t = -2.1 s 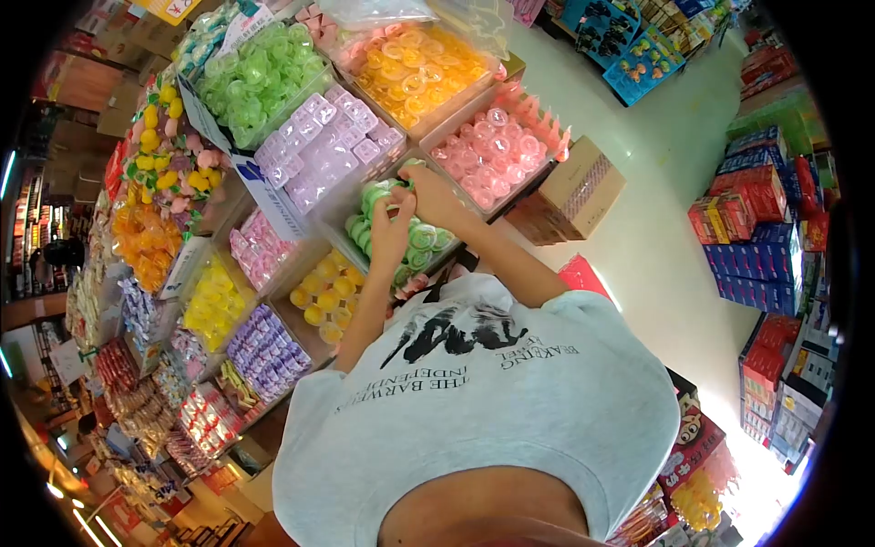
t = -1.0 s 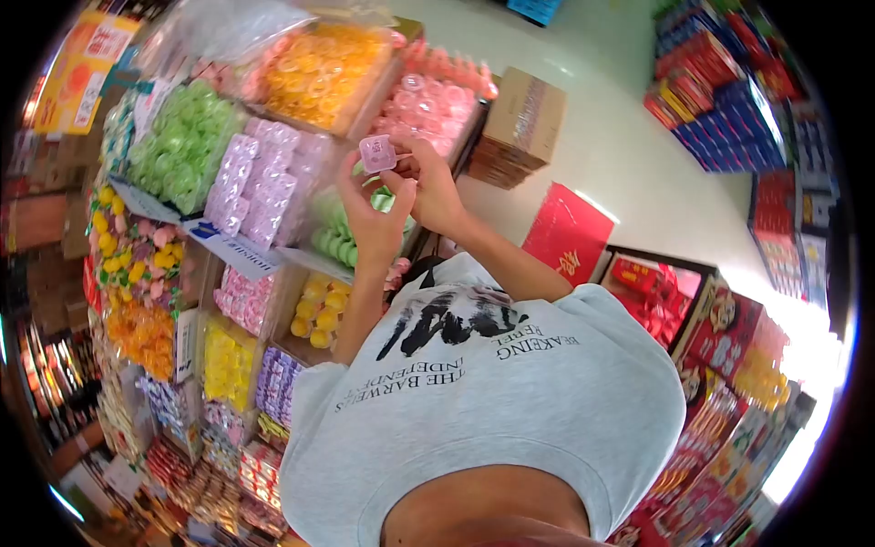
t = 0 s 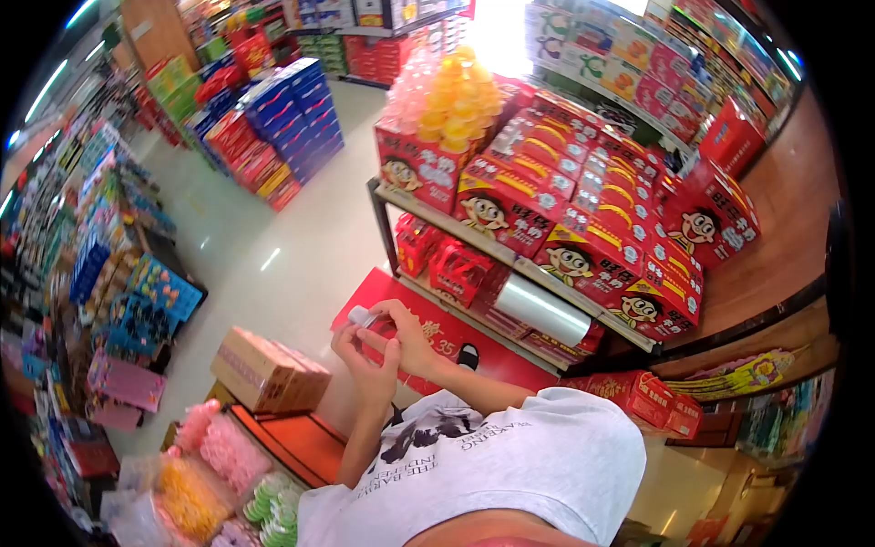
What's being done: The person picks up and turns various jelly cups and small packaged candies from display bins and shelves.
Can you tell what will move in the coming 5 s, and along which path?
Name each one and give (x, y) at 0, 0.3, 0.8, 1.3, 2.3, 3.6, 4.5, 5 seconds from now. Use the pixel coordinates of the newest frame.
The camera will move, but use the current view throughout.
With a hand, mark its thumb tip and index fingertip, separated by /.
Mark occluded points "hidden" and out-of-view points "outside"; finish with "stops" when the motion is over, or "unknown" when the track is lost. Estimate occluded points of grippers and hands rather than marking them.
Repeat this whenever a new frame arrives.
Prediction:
small lilac square jelly cup: (362, 317) (466, 235) (517, 200) (498, 156) (496, 149) hidden hidden hidden
left hand: (388, 345)/(353, 326) (484, 262)/(467, 238) (530, 216)/(522, 206) (507, 165)/(502, 157) (503, 160)/(501, 153) (311, 421)/(316, 418) (273, 541)/(280, 530) (245, 546)/outside
right hand: (364, 335)/(370, 312) (471, 250)/(481, 227) (516, 211)/(527, 196) (500, 166)/(506, 155) (500, 164)/(508, 148) (316, 436)/(299, 427) (280, 537)/(267, 546) (248, 546)/(236, 546)

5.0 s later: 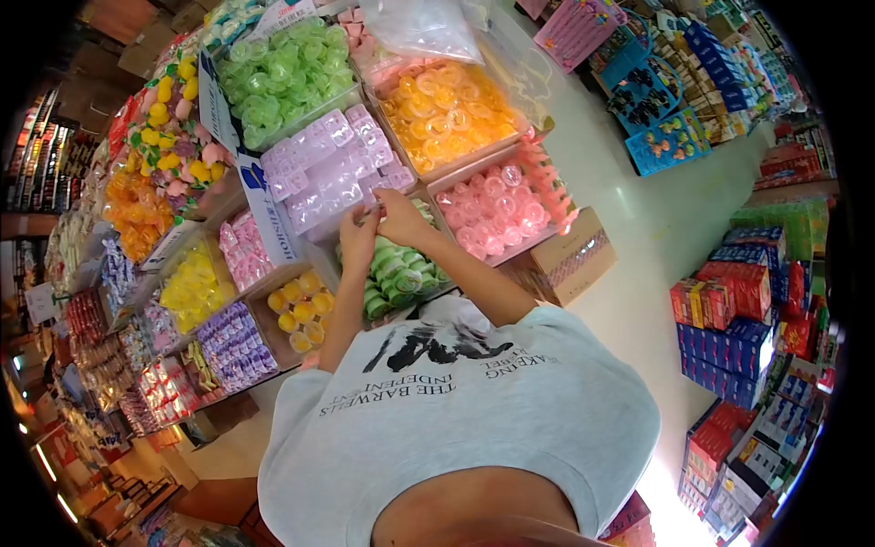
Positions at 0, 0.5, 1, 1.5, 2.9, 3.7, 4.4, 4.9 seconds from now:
small lilac square jelly cup: hidden (355, 199) (383, 229) (478, 314) (561, 545) outside stops
left hand: (373, 213)/(368, 210) (356, 203)/(351, 198) (386, 238)/(368, 229) (477, 336)/(470, 318) outside/(566, 546) outside outside (540, 529)/(560, 521)
right hand: (374, 224)/(375, 192) (357, 215)/(356, 190) (383, 249)/(388, 212) (467, 332)/(486, 324) (559, 543)/outside outside outside (557, 519)/(559, 518)

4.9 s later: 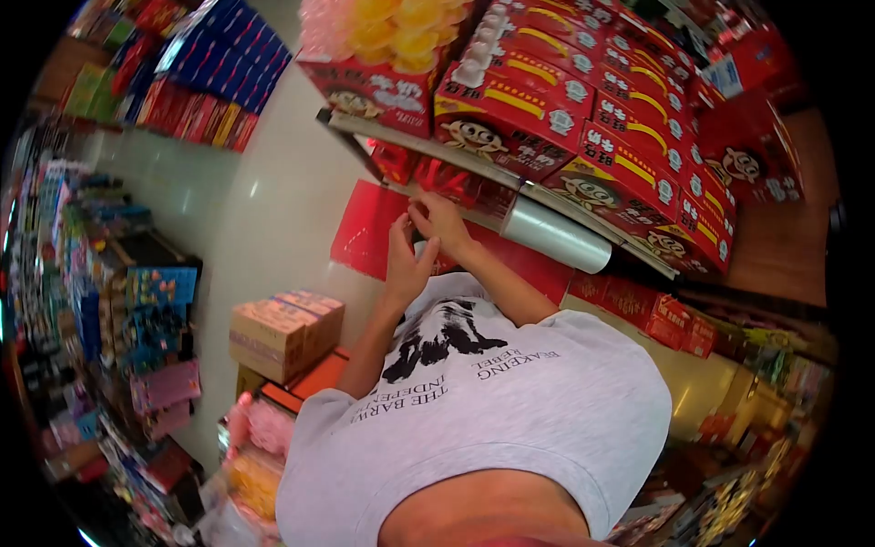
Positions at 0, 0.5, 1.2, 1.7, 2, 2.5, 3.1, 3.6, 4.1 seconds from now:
small lilac square jelly cup: hidden hidden hidden hidden (341, 541) (329, 540) (300, 456) (330, 368) (431, 258)
left hand: (435, 241)/(407, 212) (366, 347)/(343, 333) (308, 501)/(304, 494) (318, 533)/(329, 534) (327, 544)/(346, 543) (323, 543)/(335, 541) (303, 459)/(303, 462) (330, 372)/(331, 374) (439, 274)/(422, 269)
right hand: (412, 211)/(415, 201) (351, 335)/(341, 331) (313, 481)/(309, 481) (327, 530)/(325, 528) (336, 539)/(332, 535) (327, 534)/(327, 533) (299, 452)/(300, 449) (332, 363)/(341, 357) (432, 262)/(449, 265)

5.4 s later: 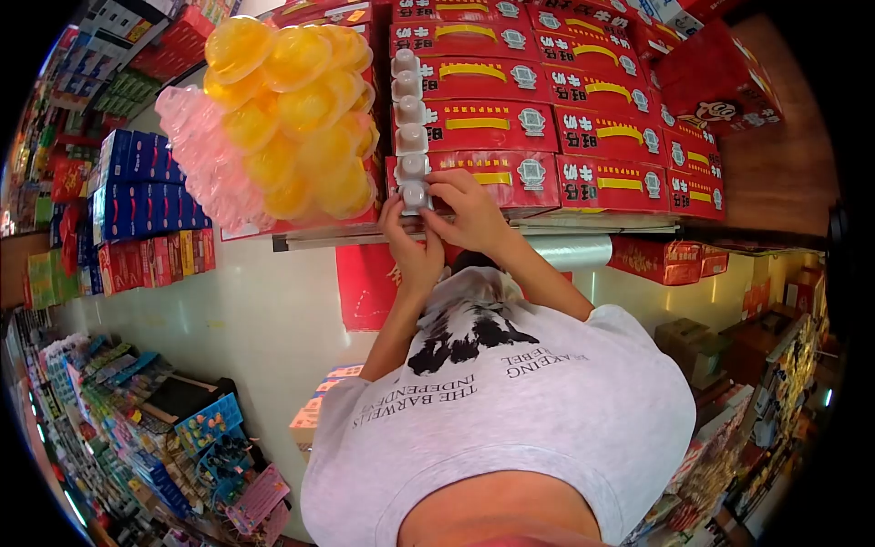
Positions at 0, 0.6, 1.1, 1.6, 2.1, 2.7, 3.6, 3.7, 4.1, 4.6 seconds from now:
small lilac square jelly cup: hidden hidden hidden hidden hidden hidden outside (464, 546) outside (408, 545)
left hand: (429, 218)/(399, 200) (427, 218)/(400, 200) (442, 300)/(412, 286) (459, 414)/(446, 412) (454, 470)/(446, 473) (452, 543)/(449, 541) outside/(469, 545) outside/(470, 544) outside outside/(418, 543)
right hand: (428, 213)/(431, 192) (429, 214)/(434, 199) (437, 216)/(448, 213) (441, 441)/(453, 430) (449, 498)/(457, 490) outside outside outside/(456, 546) outside (412, 545)/(404, 542)

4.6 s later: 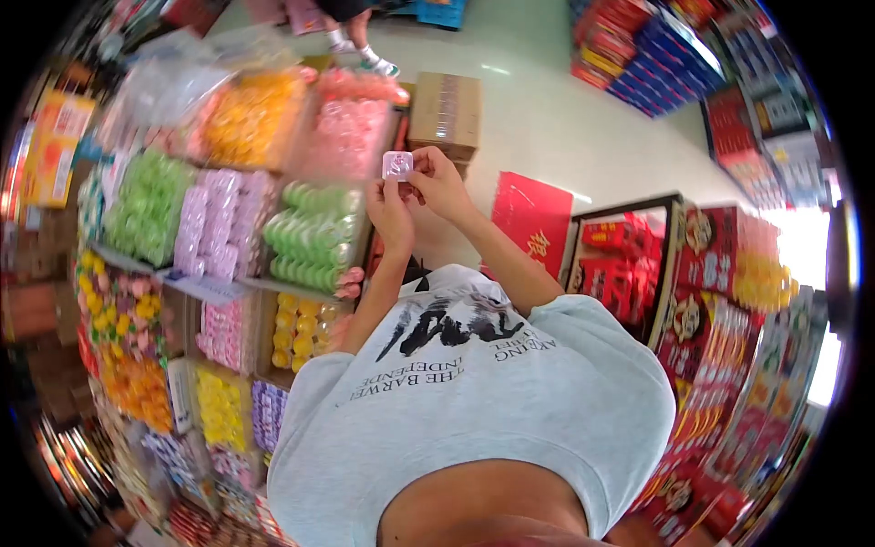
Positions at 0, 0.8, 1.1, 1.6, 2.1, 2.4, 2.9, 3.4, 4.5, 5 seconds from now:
small lilac square jelly cup: (398, 165) (653, 300) (680, 334) (730, 346) (750, 327) stops
left hand: (386, 177)/(394, 184) (648, 296)/(638, 299) (677, 338)/(673, 329) (726, 353)/(730, 341) (746, 351)/(750, 326) (745, 353)/(750, 327) (741, 353)/(749, 328) (740, 363)/(754, 344) (614, 323)/(595, 287) (465, 256)/(423, 224)
right hand: (407, 176)/(409, 162) (660, 320)/(665, 317) (674, 345)/(680, 345) (723, 349)/(731, 349) (746, 325)/(749, 330) (746, 324)/(750, 326) (745, 325)/(748, 326) (752, 341)/(757, 345) (596, 287)/(592, 279) (414, 234)/(387, 229)

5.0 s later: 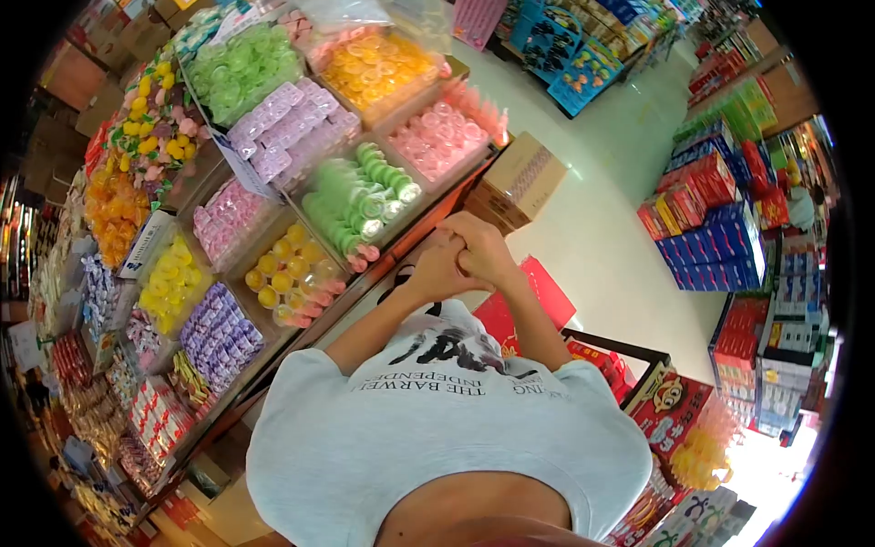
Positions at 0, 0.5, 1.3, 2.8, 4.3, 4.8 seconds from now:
small lilac square jelly cup: hidden (294, 149) (312, 151) (604, 455) (669, 493) (670, 493)
left hand: (491, 290)/(472, 245) (299, 152)/(293, 158) (314, 152)/(311, 153) (601, 453)/(606, 441) (653, 509)/(661, 490) (650, 508)/(662, 490)
right hand: (462, 247)/(445, 228) (303, 158)/(303, 147) (325, 154)/(325, 150) (597, 458)/(604, 460) (661, 491)/(664, 495) (661, 491)/(665, 496)

